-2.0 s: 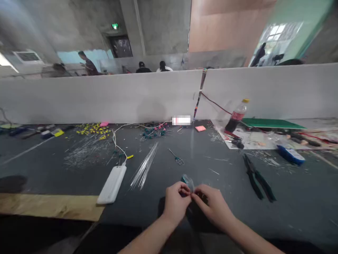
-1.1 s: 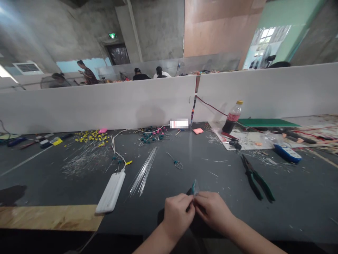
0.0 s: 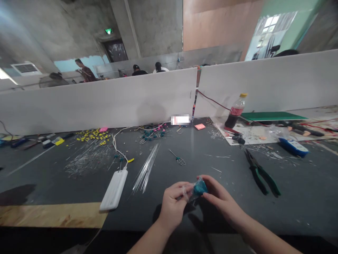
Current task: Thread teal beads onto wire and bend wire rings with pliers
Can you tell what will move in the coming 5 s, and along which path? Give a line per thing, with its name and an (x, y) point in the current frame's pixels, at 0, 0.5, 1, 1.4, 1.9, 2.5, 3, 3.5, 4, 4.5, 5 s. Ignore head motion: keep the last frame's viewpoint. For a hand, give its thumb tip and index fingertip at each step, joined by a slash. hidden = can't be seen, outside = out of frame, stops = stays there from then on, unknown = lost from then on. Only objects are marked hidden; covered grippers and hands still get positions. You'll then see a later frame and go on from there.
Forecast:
small clear plastic bag of teal material: (196, 189) (197, 189) (196, 194) (202, 184) (204, 181) (208, 176) (208, 168) (202, 168) (200, 183) (195, 192) (196, 198)
left hand: (191, 192)/(196, 189) (194, 196)/(199, 188) (193, 197)/(199, 196) (177, 179)/(179, 180) (182, 181)/(180, 179) (184, 182)/(182, 188) (183, 181)/(186, 183) (187, 188)/(187, 189) (185, 183)/(186, 186) (191, 191)/(189, 196) (197, 198)/(199, 205)
right hand: (203, 192)/(199, 179) (200, 191)/(199, 190) (198, 198)/(198, 197) (203, 182)/(206, 187) (205, 179)/(206, 179) (210, 176)/(210, 173) (215, 168)/(214, 160) (205, 177)/(200, 168) (205, 177)/(201, 182) (198, 187)/(198, 191) (197, 195)/(198, 198)

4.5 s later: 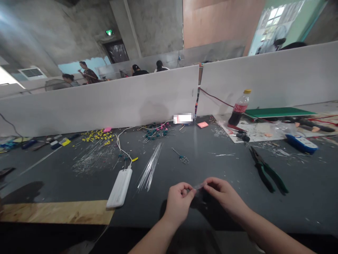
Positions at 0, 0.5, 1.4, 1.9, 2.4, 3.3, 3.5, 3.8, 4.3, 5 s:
small clear plastic bag of teal material: (200, 190) (201, 196) (203, 203) (203, 200) (215, 154) (203, 160) stops
left hand: (195, 189)/(194, 194) (202, 196)/(204, 203) (204, 211)/(197, 219) (204, 203)/(198, 211) (194, 189)/(191, 194) (195, 194)/(194, 197) (196, 194)/(194, 198) (196, 194)/(195, 198) (192, 188)/(193, 185) (175, 177)/(196, 175)
right hand: (203, 185)/(203, 189) (202, 193)/(203, 196) (204, 205)/(210, 215) (208, 195)/(209, 204) (220, 151)/(217, 155) (220, 156)/(222, 147) (223, 162)/(234, 156) (214, 156)/(217, 148) (223, 162)/(228, 168) (201, 193)/(197, 193)

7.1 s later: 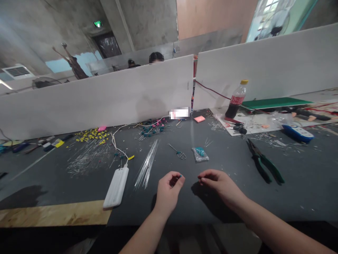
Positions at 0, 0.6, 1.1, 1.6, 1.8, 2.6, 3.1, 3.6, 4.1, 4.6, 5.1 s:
teal clay piece: (200, 179) (193, 180) (187, 181) (179, 181) (180, 183) (183, 187) (183, 188) (184, 190) (184, 191) (185, 190) (186, 188)
left hand: (184, 176)/(183, 178) (164, 167)/(167, 171) (167, 169)/(170, 172) (170, 168)/(172, 173) (169, 169)/(172, 173) (168, 169)/(171, 174) (170, 170)/(172, 174) (171, 171)/(173, 176) (171, 173)/(175, 177) (174, 173)/(177, 178) (175, 175)/(177, 179)
right hand: (200, 179)/(199, 177) (183, 182)/(182, 178) (189, 179)/(186, 172) (180, 183)/(180, 187) (183, 187)/(179, 186) (191, 211)/(184, 190) (185, 200)/(182, 180) (181, 201)/(179, 180) (192, 218)/(185, 193) (182, 196)/(181, 176) (193, 212)/(186, 189)

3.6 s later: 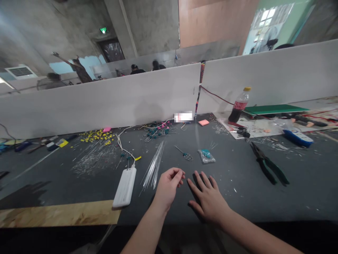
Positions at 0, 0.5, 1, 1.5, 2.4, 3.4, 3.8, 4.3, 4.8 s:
teal clay piece: (194, 189) (195, 190) (195, 189) (196, 188) (197, 191) (195, 182) (195, 182) hidden hidden
right hand: (191, 201)/(188, 180) (202, 218)/(195, 193) (191, 196)/(189, 177) (202, 212)/(195, 189) (207, 220)/(197, 195) (210, 194)/(207, 173) (232, 208)/(215, 188) (207, 195)/(189, 182) (207, 195)/(189, 183)

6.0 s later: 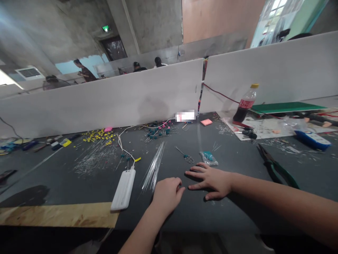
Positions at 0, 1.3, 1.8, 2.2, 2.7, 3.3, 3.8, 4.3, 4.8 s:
teal clay piece: hidden (219, 185) (215, 189) (213, 189) (217, 194) (214, 191) (212, 191) (209, 200) (208, 203)
left hand: (182, 189)/(181, 188) (220, 220)/(218, 192) (227, 239)/(222, 195) (226, 237)/(219, 192) (226, 238)/(216, 190) (226, 240)/(220, 198) (217, 236)/(217, 199) (200, 199)/(201, 196) (200, 202)/(200, 199)
right hand: (206, 202)/(188, 189) (242, 187)/(212, 178) (238, 190)/(205, 183) (238, 190)/(204, 183) (236, 189)/(203, 184) (237, 190)/(204, 185) (236, 191)/(203, 185) (226, 198)/(199, 196) (224, 201)/(198, 199)

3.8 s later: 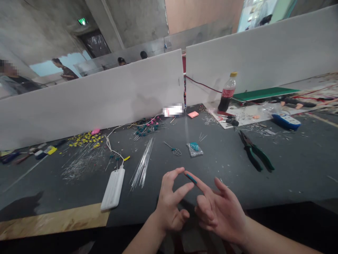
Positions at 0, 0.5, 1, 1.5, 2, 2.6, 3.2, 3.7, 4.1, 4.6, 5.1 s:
teal clay piece: (191, 179) (188, 188) (187, 191) (187, 192) (187, 193) (188, 194) (187, 197) (187, 198) (188, 197) (188, 196) hidden
left hand: (189, 218)/(194, 186) (180, 188)/(181, 186) (180, 190)/(180, 188) (181, 192)/(181, 189) (182, 196)/(182, 192) (184, 196)/(182, 191) (184, 198)/(182, 192) (187, 202)/(186, 193) (185, 197)/(185, 189) (185, 195)/(187, 190) (169, 179)/(171, 177)
right hand: (211, 176)/(184, 175) (202, 184)/(180, 185) (200, 187)/(179, 188) (201, 186)/(179, 189) (201, 187)/(178, 191) (200, 187)/(177, 191) (200, 187)/(177, 193) (198, 189)/(176, 195) (196, 191)/(176, 191) (188, 196)/(182, 196) (187, 181)/(187, 183)

